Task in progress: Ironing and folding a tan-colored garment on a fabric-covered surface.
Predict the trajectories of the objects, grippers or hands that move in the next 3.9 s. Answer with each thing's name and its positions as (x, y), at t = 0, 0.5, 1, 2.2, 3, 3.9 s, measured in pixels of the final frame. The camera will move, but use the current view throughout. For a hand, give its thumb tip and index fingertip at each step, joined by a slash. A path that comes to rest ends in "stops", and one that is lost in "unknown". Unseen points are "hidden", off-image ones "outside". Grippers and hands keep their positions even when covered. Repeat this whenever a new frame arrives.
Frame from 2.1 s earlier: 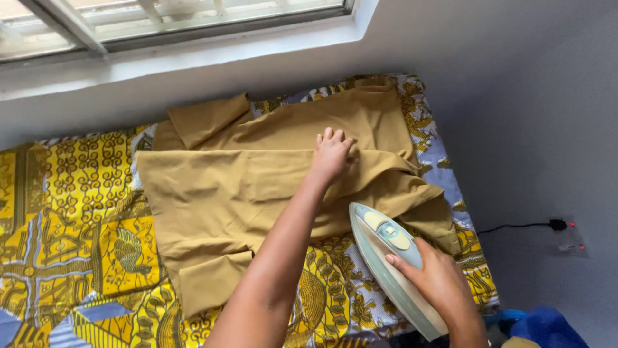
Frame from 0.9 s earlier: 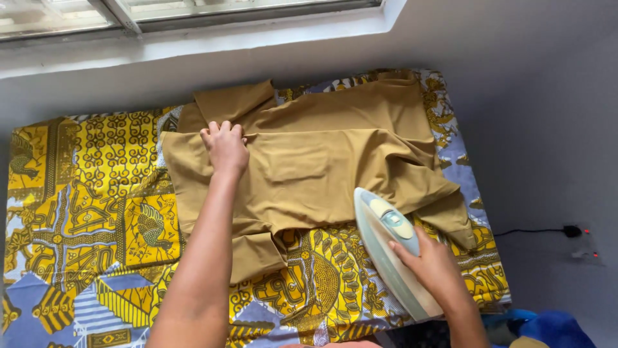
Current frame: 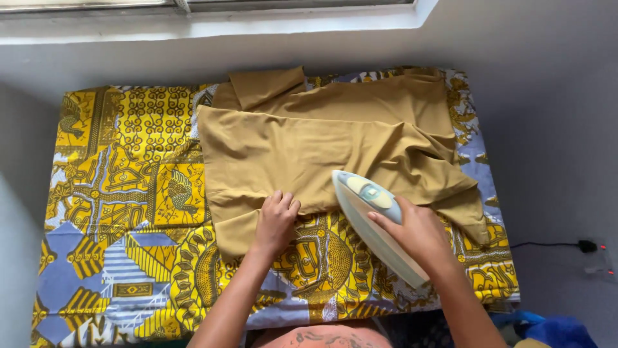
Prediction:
white and grey-green clothes iron: (379, 224) (357, 223) (326, 217) (361, 235) (278, 181) (280, 192)
tan short-sleeved shirt: (333, 152) (333, 149) (330, 147) (332, 150) (327, 141) (321, 143)
left hand: (290, 214)/(294, 210) (287, 216)/(289, 215) (283, 219)/(280, 211) (295, 213)/(291, 203) (220, 207)/(213, 207) (215, 203)/(214, 201)
right hand: (369, 214)/(391, 201) (350, 212)/(373, 206) (324, 215)/(340, 199) (360, 234)/(374, 215) (271, 177)/(285, 160) (276, 192)/(282, 170)

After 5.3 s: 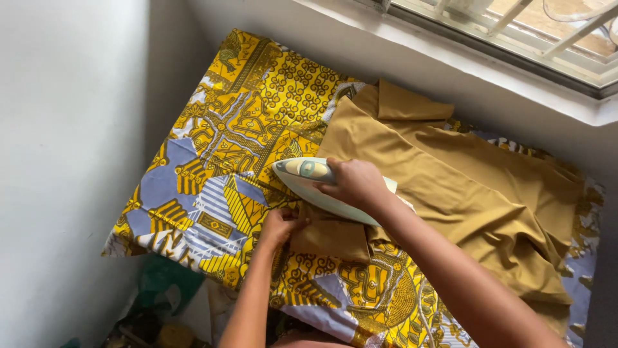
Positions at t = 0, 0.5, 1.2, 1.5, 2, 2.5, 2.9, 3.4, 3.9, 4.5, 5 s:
white and grey-green clothes iron: (330, 188) (331, 181) (324, 176) (343, 184) (352, 183) (364, 185) (372, 190) (411, 192) (431, 235) (429, 257) (455, 311)
tan short-sleeved shirt: (439, 189) (443, 182) (434, 182) (435, 182) (432, 184) (433, 188) (428, 185) (433, 186) (431, 186) (428, 191) (426, 198)
left hand: (306, 222)/(301, 218) (304, 223)/(300, 222) (300, 215)/(295, 215) (297, 213)/(292, 215) (298, 213)/(291, 214) (298, 212)/(293, 214) (298, 207)/(295, 206) (320, 186)/(307, 190) (317, 156)/(309, 158) (317, 156)/(311, 158) (323, 172)/(312, 164)
right hand: (316, 187)/(332, 172) (318, 179)/(331, 166) (316, 178)/(326, 164) (335, 187)/(348, 175) (344, 180)/(361, 168) (356, 179)/(372, 169) (366, 181)/(385, 177) (409, 182)/(427, 177) (424, 226)/(447, 222) (424, 248)/(443, 250) (450, 303)/(473, 302)

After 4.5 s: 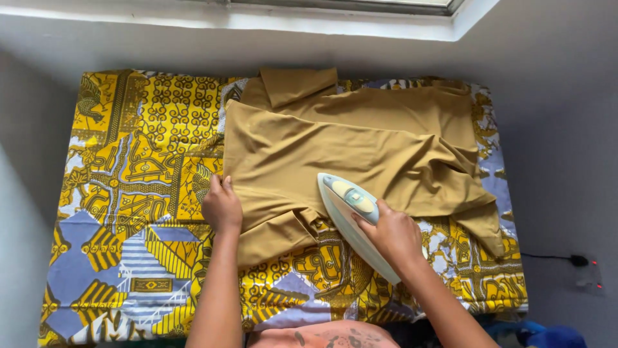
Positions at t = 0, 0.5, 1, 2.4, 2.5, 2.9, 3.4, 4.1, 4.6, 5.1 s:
white and grey-green clothes iron: (358, 222) (400, 256) (461, 279) (570, 164) (559, 155) (529, 136) (509, 156) (523, 155) stops
left hand: (228, 176)/(224, 180) (238, 189)/(223, 186) (283, 198)/(268, 189) (446, 211)/(439, 203) (480, 210)/(472, 203) (533, 205)/(530, 195) (532, 195)/(528, 176) (376, 216)/(375, 199) (284, 240)/(271, 200) (254, 223)/(263, 208)
right hand: (354, 216)/(374, 207) (397, 251)/(418, 238) (469, 289)/(484, 268) outside/(604, 189) (590, 188)/(582, 177) (554, 168)/(543, 162) (528, 182)/(519, 173) (506, 204)/(508, 202) (411, 217)/(407, 204) (407, 206)/(409, 202)

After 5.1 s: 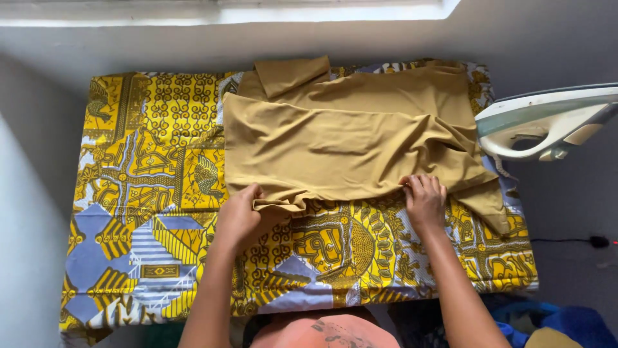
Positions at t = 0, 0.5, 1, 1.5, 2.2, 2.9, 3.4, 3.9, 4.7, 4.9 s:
tan short-sleeved shirt: (353, 140) (355, 123) (352, 134) (346, 164) (346, 166) (344, 173) (346, 172) (321, 165) (310, 161) (310, 161)
left hand: (251, 208)/(259, 194) (274, 155)/(277, 143) (248, 190)/(250, 186) (225, 249)/(230, 246) (224, 143)/(209, 135) (213, 165)/(194, 172) (215, 207)/(199, 203) (170, 223)/(156, 223) (269, 201)/(258, 185) (328, 210)/(322, 196)
right hand: (404, 186)/(406, 182) (408, 172)/(410, 159) (430, 189)/(429, 178) (425, 240)/(424, 233) (344, 165)/(344, 158) (250, 97)/(228, 88) (236, 100)/(227, 97) (169, 82)/(174, 92) (339, 163)/(333, 147) (386, 175)/(383, 159)

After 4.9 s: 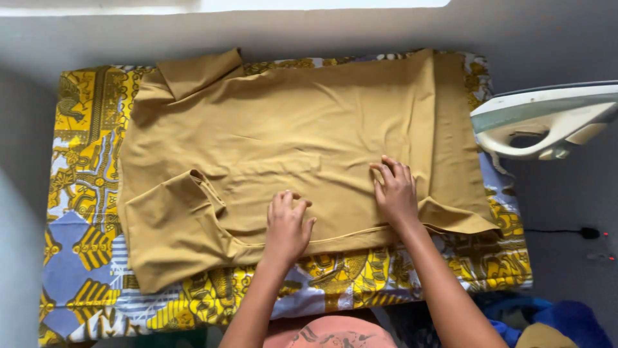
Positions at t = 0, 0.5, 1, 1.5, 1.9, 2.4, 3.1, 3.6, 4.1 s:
white and grey-green clothes iron: (541, 121) (541, 121) (541, 121) (541, 121) (541, 121) (541, 121) (541, 121) (541, 121) (546, 137)
tan short-sleeved shirt: (299, 162) (296, 166) (303, 169) (301, 160) (297, 157) (305, 154) (303, 165) (304, 179) (315, 174)
left hand: (314, 220)/(308, 205) (400, 247)/(407, 227) (343, 251)/(348, 248) (274, 228)/(266, 218) (274, 176)/(265, 165) (310, 237)/(320, 214) (271, 237)/(278, 229) (291, 238)/(290, 225) (354, 207)/(357, 198)
right hand: (376, 183)/(373, 166) (466, 212)/(486, 204) (477, 228)/(494, 233) (498, 210)/(507, 205) (496, 189)/(499, 186) (480, 198)/(490, 211) (478, 217)/(503, 207) (481, 221)/(506, 213) (530, 164)/(552, 154)

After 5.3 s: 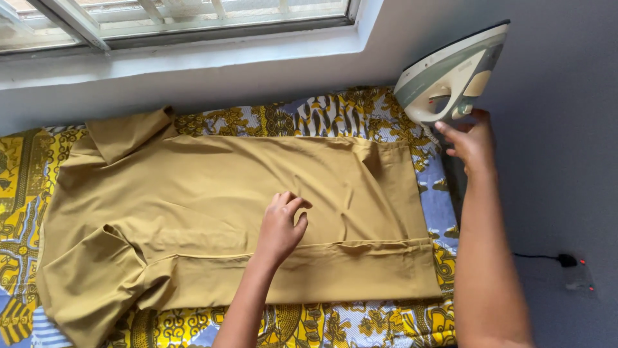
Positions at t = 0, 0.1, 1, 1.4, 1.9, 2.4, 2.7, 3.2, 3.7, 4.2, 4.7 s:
tan short-sleeved shirt: (237, 222) (237, 222) (231, 225) (234, 224) (240, 224) (237, 225) (235, 226) (234, 219) (235, 216) (230, 223) (233, 235)
left hand: (304, 215)/(307, 207) (301, 216)/(305, 207) (236, 265)/(229, 260) (238, 262)/(232, 256) (215, 267)/(208, 258) (235, 291)/(229, 283) (229, 277)/(222, 272) (241, 192)/(236, 180) (198, 146)/(201, 126) (156, 163)/(157, 160) (162, 215)/(159, 208)
right hand: (439, 126)/(463, 114) (443, 143)/(467, 133) (410, 225)/(428, 224) (421, 212)/(439, 209) (427, 257)/(445, 248) (433, 275)/(449, 272) (432, 268)/(448, 262) (400, 163)/(422, 155) (419, 146)/(429, 145) (435, 166)/(445, 160) (448, 198)/(436, 195)

